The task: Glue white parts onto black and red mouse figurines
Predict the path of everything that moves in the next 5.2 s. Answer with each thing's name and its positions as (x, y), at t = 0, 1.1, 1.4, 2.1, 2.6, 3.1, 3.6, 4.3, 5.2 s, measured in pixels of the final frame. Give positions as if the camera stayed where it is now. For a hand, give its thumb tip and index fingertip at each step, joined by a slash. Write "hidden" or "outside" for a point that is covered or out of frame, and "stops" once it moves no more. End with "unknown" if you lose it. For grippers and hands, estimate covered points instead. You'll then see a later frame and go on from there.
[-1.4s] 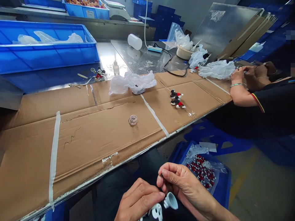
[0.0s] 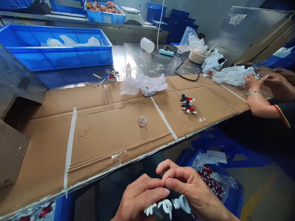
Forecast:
black and red mouse figurine with white horn: (165, 209) (131, 164) (130, 162) (130, 163) (128, 163) (143, 178) (146, 187) (145, 188) (146, 190)
thin glue applicator stick: hidden (154, 130) (143, 118) (143, 121) (146, 128) (150, 160) (153, 178) (149, 178) (149, 180)
left hand: (167, 212)/(172, 194) (130, 164)/(134, 161) (129, 160)/(132, 158) (128, 161)/(130, 159) (125, 161)/(129, 159) (142, 175)/(144, 177) (144, 183)/(148, 184) (142, 184)/(147, 184) (146, 186)/(149, 186)
right hand: (163, 178)/(164, 189) (154, 126)/(154, 132) (143, 114)/(145, 120) (143, 115)/(145, 121) (145, 123)/(148, 129) (148, 154)/(153, 160) (150, 172)/(153, 183) (150, 171)/(152, 183) (150, 174)/(152, 187)

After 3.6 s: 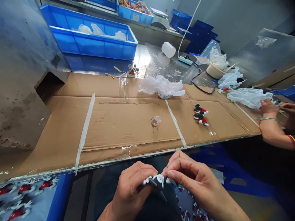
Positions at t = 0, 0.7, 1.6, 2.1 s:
right hand: (165, 169)/(166, 180) (165, 168)/(165, 180) (163, 171)/(165, 183) (168, 164)/(162, 171)

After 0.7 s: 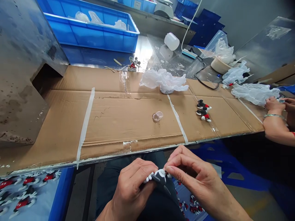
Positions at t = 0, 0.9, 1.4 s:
right hand: (167, 164)/(167, 175) (165, 167)/(167, 178) (170, 160)/(164, 167)

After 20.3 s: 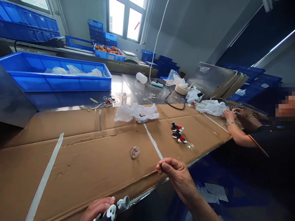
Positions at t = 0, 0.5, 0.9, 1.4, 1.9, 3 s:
thin glue applicator stick: (161, 166) (164, 168) (159, 188) (152, 216) (152, 219) hidden
right hand: (161, 162)/(159, 164) (165, 164)/(162, 169) (159, 185)/(159, 193) (152, 209)/(152, 219) (151, 213)/outside (144, 214)/outside

